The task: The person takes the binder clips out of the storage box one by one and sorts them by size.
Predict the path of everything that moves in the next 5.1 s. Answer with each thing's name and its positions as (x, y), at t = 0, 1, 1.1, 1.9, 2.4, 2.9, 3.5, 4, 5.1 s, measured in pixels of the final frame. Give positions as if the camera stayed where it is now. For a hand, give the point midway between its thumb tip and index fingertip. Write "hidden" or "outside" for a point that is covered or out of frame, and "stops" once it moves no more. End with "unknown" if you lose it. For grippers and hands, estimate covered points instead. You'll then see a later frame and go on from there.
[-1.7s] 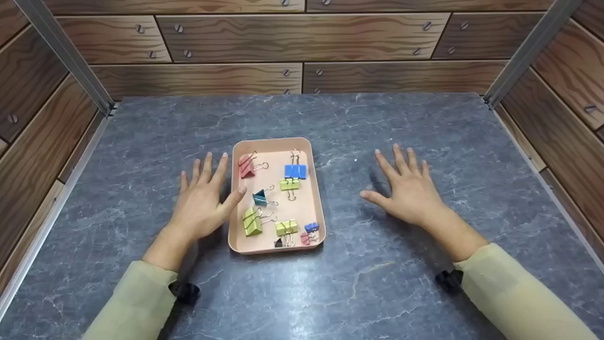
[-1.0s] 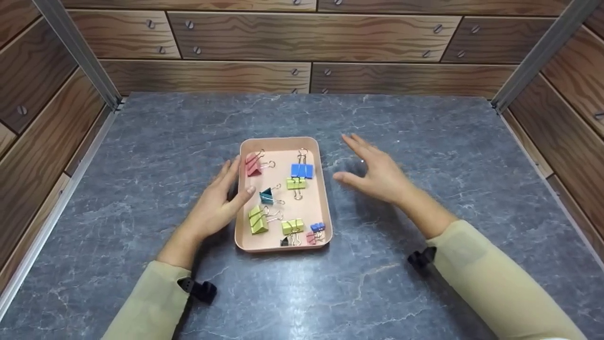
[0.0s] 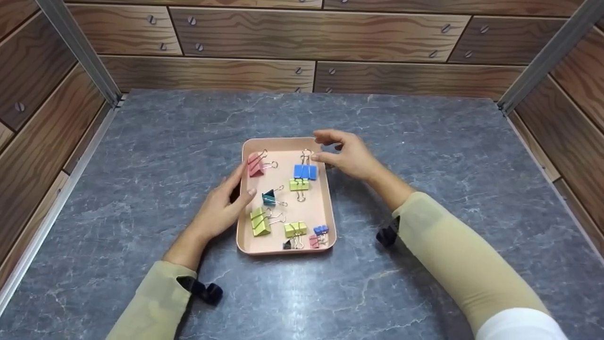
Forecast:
large blue binder clip: (305, 171) (305, 172) (305, 172) (302, 171) (313, 151) (340, 142) (348, 152) (348, 156) (348, 159)
right hand: (321, 150) (315, 158) (315, 157) (310, 156) (324, 138) (351, 128) (357, 140) (357, 143) (357, 146)

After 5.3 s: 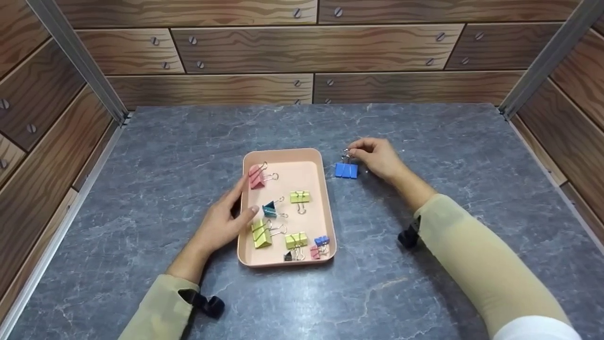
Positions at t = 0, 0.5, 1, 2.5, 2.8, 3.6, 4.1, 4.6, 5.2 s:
right hand: (357, 156) (360, 153) (359, 142) (284, 211) (282, 220) (279, 229) (279, 228) (282, 230) (285, 231)

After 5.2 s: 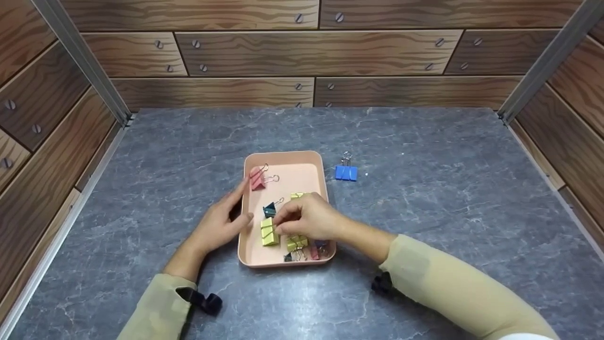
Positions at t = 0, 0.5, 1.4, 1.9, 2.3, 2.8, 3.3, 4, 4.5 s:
large yellow-green binder clip: (269, 232) (271, 228) (295, 223) (316, 196) (341, 177) (362, 166) (373, 164) (374, 168) (372, 170)
right hand: (285, 232) (288, 226) (301, 210) (321, 184) (346, 163) (369, 152) (381, 151) (381, 155) (380, 157)

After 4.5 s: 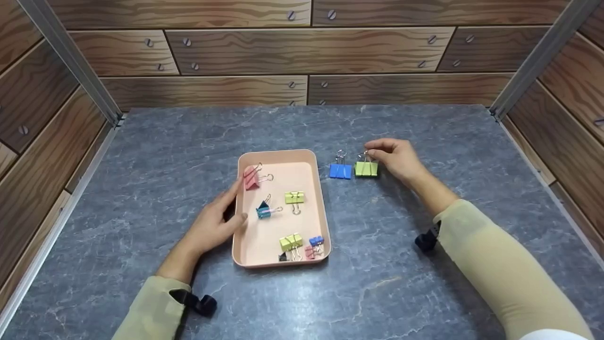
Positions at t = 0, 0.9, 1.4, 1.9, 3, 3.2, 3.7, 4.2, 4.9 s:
right hand: (374, 155) (374, 158) (376, 159) (376, 159) (365, 133) (350, 133) (312, 137) (283, 154) (276, 166)

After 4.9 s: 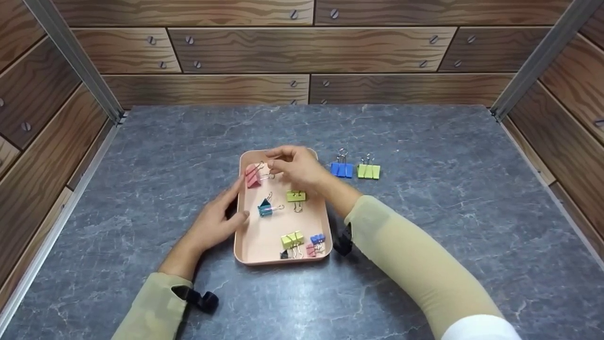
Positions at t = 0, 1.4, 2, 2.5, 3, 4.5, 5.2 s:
large pink binder clip: (253, 176) (253, 176) (252, 176) (253, 176) (257, 176) (274, 168) (344, 145)
right hand: (278, 165) (271, 165) (272, 169) (272, 172) (275, 172) (294, 154) (359, 130)

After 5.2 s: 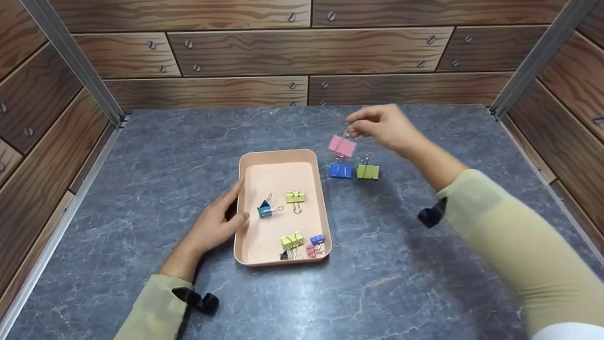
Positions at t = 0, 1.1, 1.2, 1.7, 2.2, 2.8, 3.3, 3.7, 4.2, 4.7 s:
large pink binder clip: (343, 145) (390, 160) (392, 160) (394, 163) (393, 166) (395, 169) stops
right hand: (357, 131) (401, 144) (403, 145) (405, 148) (404, 151) (403, 155) (403, 157) (406, 149) (397, 130) (347, 145)

